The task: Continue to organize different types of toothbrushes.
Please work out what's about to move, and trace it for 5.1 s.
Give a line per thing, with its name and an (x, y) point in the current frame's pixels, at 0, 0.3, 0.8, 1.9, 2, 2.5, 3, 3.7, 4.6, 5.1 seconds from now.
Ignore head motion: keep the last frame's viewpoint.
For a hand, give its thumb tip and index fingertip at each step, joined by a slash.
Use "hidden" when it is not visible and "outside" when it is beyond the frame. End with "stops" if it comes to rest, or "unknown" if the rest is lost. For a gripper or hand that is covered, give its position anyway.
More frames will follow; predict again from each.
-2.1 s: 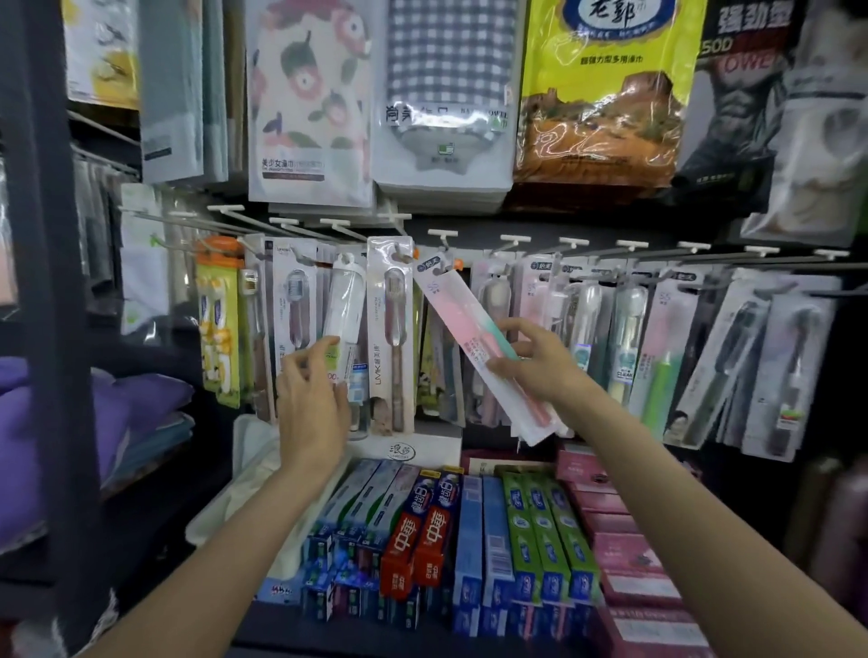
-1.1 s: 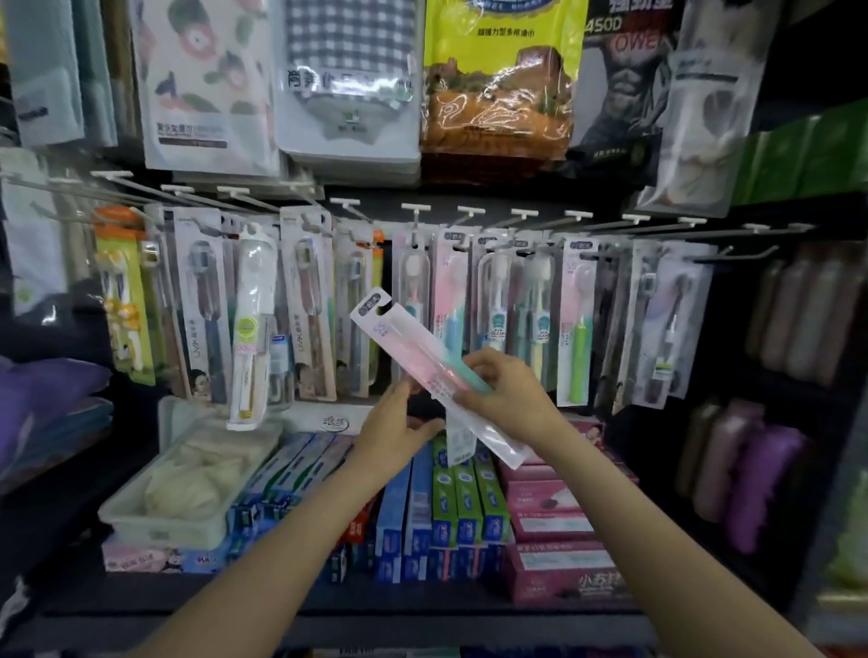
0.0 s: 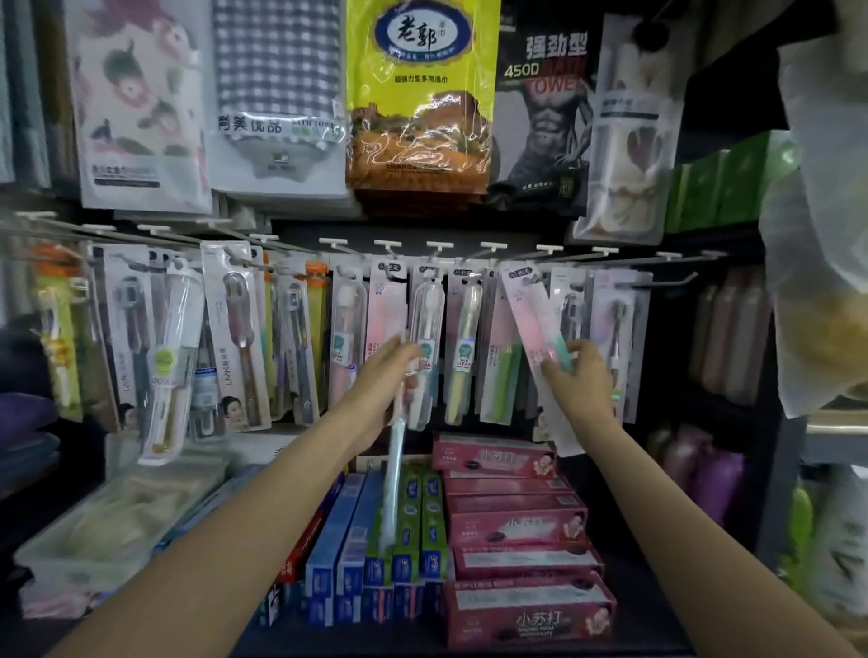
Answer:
pink-teal pack with pink toothbrush: (542, 355) (530, 356) (511, 383) hidden hidden hidden hidden hidden hidden hidden
pink-teal pack with blue toothbrush: (396, 445) (438, 402) (532, 390) (520, 352) stops
white toothbrush case with green sticker: (171, 361) (171, 361) (171, 361) (171, 361) (177, 356) (172, 353) (168, 336) (154, 357) (154, 355) (174, 356)
clear case with pink toothbrush: (345, 339) (345, 339) (345, 339) (352, 344) (351, 342) (380, 335) (373, 344) (348, 347) stops
white pack with brown toothbrush: (237, 335) (237, 335) (237, 335) (232, 334) (230, 334) (228, 331) (226, 332) (223, 335) (287, 363) (368, 352)
left hand: (420, 345)/(411, 333) (453, 347)/(443, 343) (450, 361)/(456, 347) (237, 385)/(249, 362) (226, 387)/(233, 356) (248, 371)/(252, 322) (201, 355)/(200, 317) (170, 379)/(143, 337) (163, 382)/(140, 342) (188, 378)/(158, 349)
right hand: (545, 357)/(559, 346) (534, 365)/(555, 360) (520, 365)/(521, 332) (333, 379)/(363, 365) (342, 377)/(356, 368) (381, 364)/(388, 346) (359, 359)/(371, 363) (243, 362)/(253, 342) (345, 377)/(343, 366) (394, 345)/(413, 350)

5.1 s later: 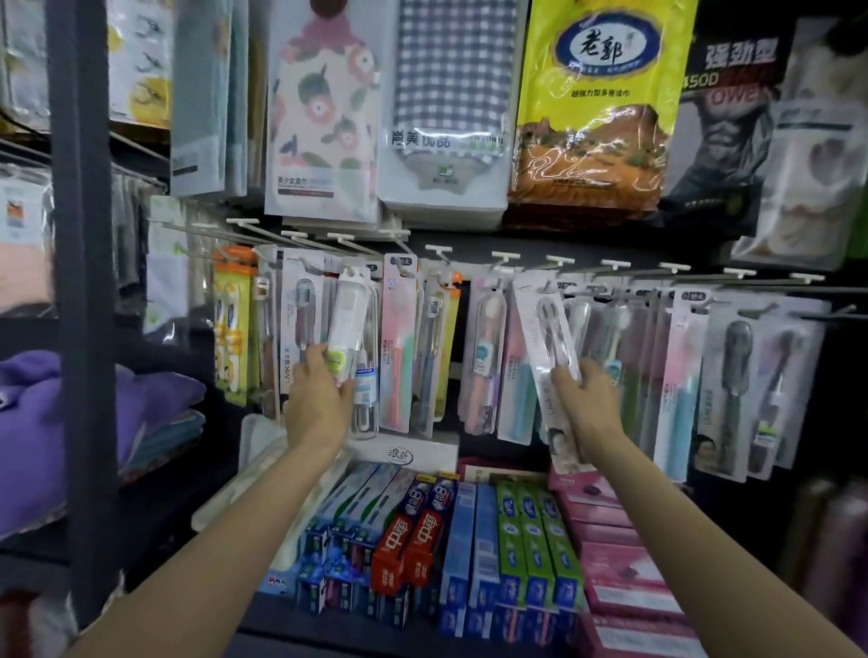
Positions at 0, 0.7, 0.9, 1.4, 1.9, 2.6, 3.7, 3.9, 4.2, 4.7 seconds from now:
white pack with brown toothbrush: (556, 370) (495, 363) (495, 363) (495, 363) (495, 363) hidden hidden hidden hidden hidden
pink-teal pack with pink toothbrush: (397, 343) (401, 342) (426, 340) (561, 359) (548, 359) (524, 359) stops
yellow children's toothbrush pack: hidden hidden (382, 342) (382, 342) (382, 342) (389, 331) (212, 323) (201, 316) (197, 327) (197, 315)
left hand: (351, 377)/(325, 347) (324, 385)/(313, 339) (336, 385)/(322, 343) (347, 386)/(329, 351) (345, 387)/(327, 348) (322, 381)/(310, 334) (177, 370)/(176, 349) (152, 376)/(152, 354) (159, 376)/(167, 349) (156, 382)/(166, 358)
right hand: (549, 362)/(559, 368) (395, 365)/(415, 345) (425, 342)/(439, 315) (564, 365)/(578, 351) (539, 374)/(572, 363) (408, 363)/(423, 349) (253, 344)/(262, 332) (236, 348)/(249, 334) (241, 350)/(252, 336) (259, 358)/(281, 347)

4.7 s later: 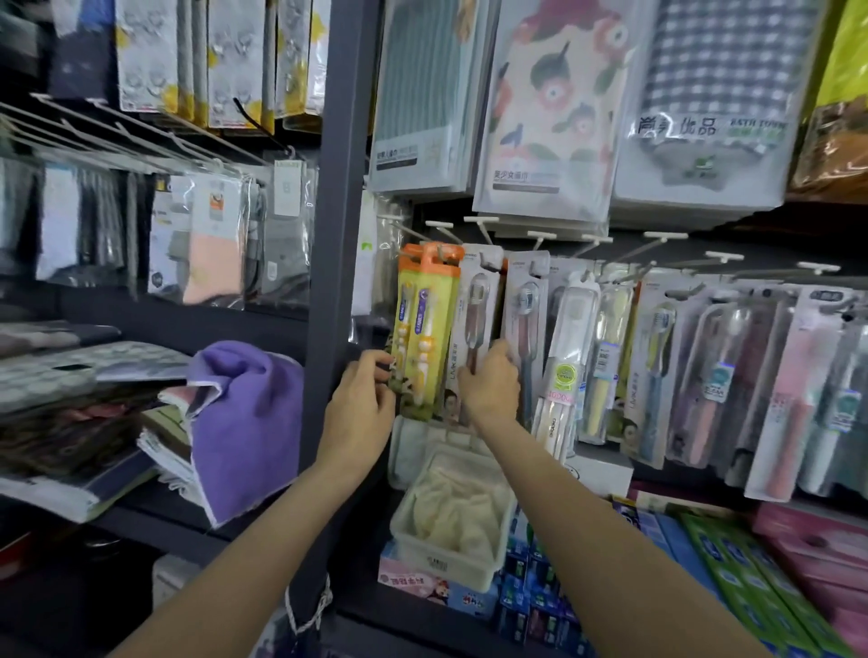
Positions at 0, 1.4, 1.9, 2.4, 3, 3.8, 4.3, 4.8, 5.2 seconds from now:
white pack with brown toothbrush: (473, 332) (721, 373) (698, 356) (698, 356) (698, 356) (698, 356) hidden hidden hidden
white pack with gray-blue toothbrush: (525, 339) (522, 346) (505, 348) (537, 363) (586, 348) (570, 358) (706, 386) (698, 394) hidden
pink-teal pack with blue toothbrush: hidden (500, 322) (500, 322) (500, 322) (480, 326) (444, 335) (490, 338) (640, 369) (690, 387)
left hand: (381, 386)/(389, 361) (526, 349)/(501, 331) (487, 338)/(496, 332) (489, 352)/(494, 340) (494, 361)/(457, 341) (456, 351)/(426, 323) (494, 375)/(463, 348) (644, 411)/(601, 370) (716, 411)/(665, 374)
right hand: (464, 365)/(484, 354) (703, 384)/(710, 371) (666, 387)/(700, 372) (528, 357)/(544, 325) (591, 346)/(588, 298) (581, 359)/(557, 313) (702, 385)/(712, 364) (702, 374)/(717, 359) (696, 338)/(683, 314)

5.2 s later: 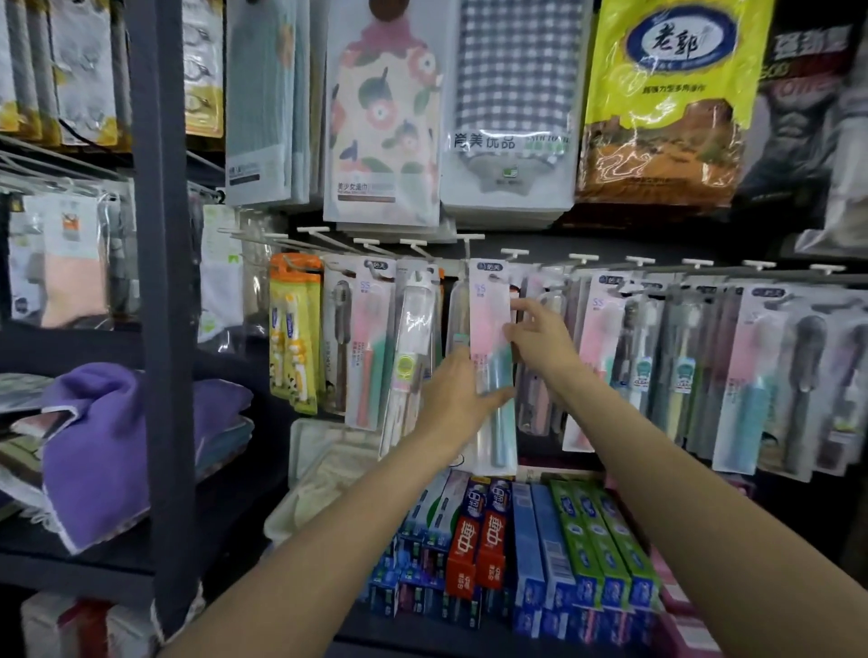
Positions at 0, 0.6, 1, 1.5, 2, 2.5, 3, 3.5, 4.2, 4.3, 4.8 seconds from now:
yellow children's toothbrush pack: (298, 334) (298, 334) (287, 331) (295, 328) (280, 329) stops
white pack with bronze toothbrush: (338, 336) (338, 336) (339, 333) (319, 331) (294, 342) (295, 340) (289, 328) (288, 339) (260, 388) (264, 405) (339, 409)
pink-teal pack with blue toothbrush: hidden hidden hidden hidden hidden (336, 340) (344, 331) (333, 355) (381, 368) (352, 394) (348, 405)
left hand: (517, 385)/(484, 357) (348, 380)/(350, 362) (293, 409)/(316, 364) (291, 399)/(306, 374) (276, 371)/(284, 370) (275, 370)/(279, 372) (255, 358)/(255, 365) (261, 368)/(261, 372) (253, 426)/(259, 401) (261, 437)/(261, 417) (340, 407)/(342, 407)
right hand: (506, 324)/(501, 304) (411, 322)/(403, 313) (337, 378)/(359, 354) (297, 371)/(313, 365) (281, 374)/(296, 368) (344, 366)/(340, 347) (333, 364)/(356, 352) (322, 363)/(342, 338) (375, 374)/(377, 362) (351, 414)/(349, 394) (357, 410)/(348, 393)

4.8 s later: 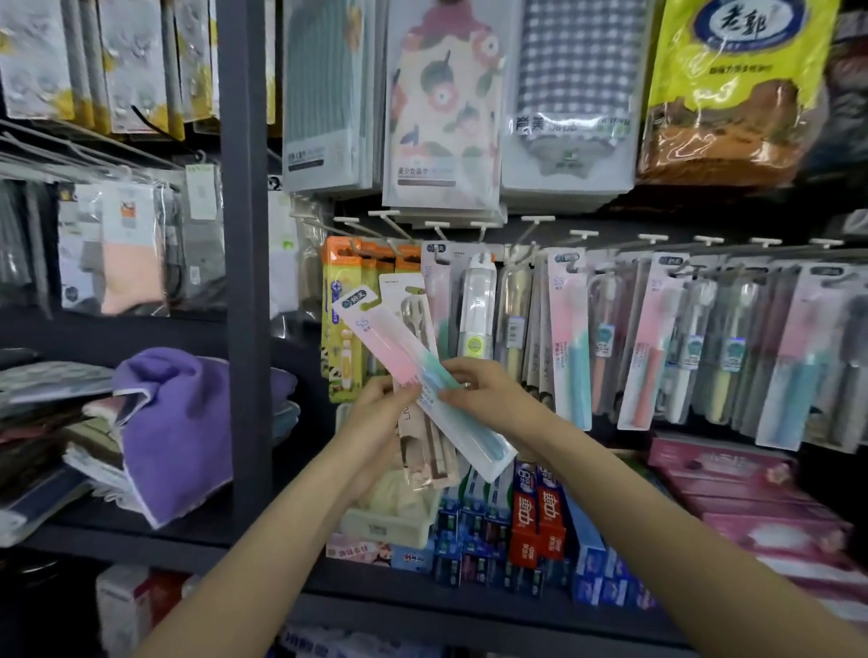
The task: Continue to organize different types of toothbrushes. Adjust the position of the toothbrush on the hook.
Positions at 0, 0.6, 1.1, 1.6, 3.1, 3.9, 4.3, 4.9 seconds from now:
white toothbrush case with green sticker: (476, 339) (476, 339) (476, 339) (476, 339) (470, 316) (482, 339) (485, 339) (470, 337)
white pack with bronze toothbrush: (419, 387) (546, 363) (633, 361) (677, 346) (666, 349) stops
pink-teal pack with blue toothbrush: (427, 383) (673, 340) (719, 352) (705, 360) hidden hidden hidden hidden
pink-teal pack with coral toothbrush: (434, 321) (434, 321) (434, 321) (434, 321) (434, 321) (404, 291) (400, 295) (389, 307)
left hand: (418, 385)/(418, 385) (529, 378)/(530, 356) (622, 375)/(612, 350) (673, 370)/(682, 333) (476, 392)/(491, 367) (389, 319)/(381, 298) (401, 324)/(391, 307) (375, 368)/(383, 359)
right hand: (437, 387)/(424, 371) (672, 358)/(688, 353) (720, 357)/(724, 345) (703, 371)/(696, 379) (515, 357)/(502, 316) (516, 370)/(477, 338) (524, 367)/(481, 337) (508, 373)/(479, 343)

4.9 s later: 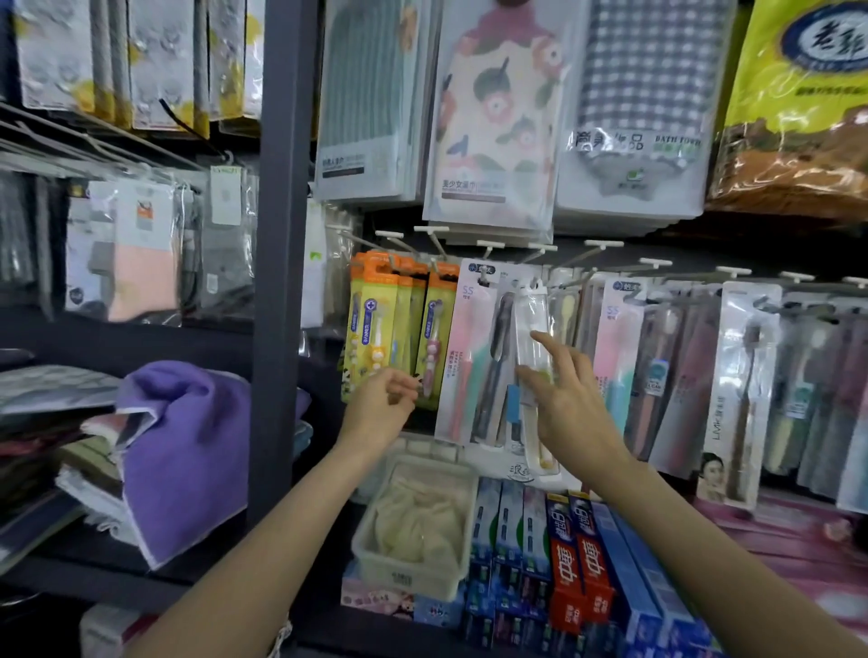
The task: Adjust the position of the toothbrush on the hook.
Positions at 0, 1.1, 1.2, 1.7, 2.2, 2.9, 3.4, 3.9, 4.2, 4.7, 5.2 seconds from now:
white toothbrush case with green sticker: (534, 376) (545, 378) (535, 384) (511, 357) stops
yellow children's toothbrush pack: (373, 332) (388, 342) (389, 338) (361, 332) (340, 369) (363, 325) (370, 336) (405, 379) (448, 365) (436, 336) (456, 343)
yellow children's toothbrush pack: (435, 334) (435, 334) (435, 334) (435, 334) (435, 331) (459, 339) (448, 337) (441, 322) hidden hidden hidden
left hand: (409, 397)/(419, 387) (384, 410)/(399, 393) (379, 402)/(393, 371) (350, 397)/(350, 379) (335, 409)/(342, 386) (392, 360)/(362, 334) (377, 338)/(356, 331) (413, 388)/(392, 371) (416, 374)/(399, 361) (394, 346)/(376, 330) (415, 347)/(386, 339)
right hand: (557, 410)/(525, 375) (526, 420)/(557, 384) (518, 408)/(549, 357) (430, 406)/(423, 365) (408, 385)/(414, 367) (475, 355)/(478, 343) (448, 344)/(461, 315) (417, 369)/(423, 356) (444, 337)/(440, 331) (464, 330)/(461, 306) (451, 336)/(467, 313)

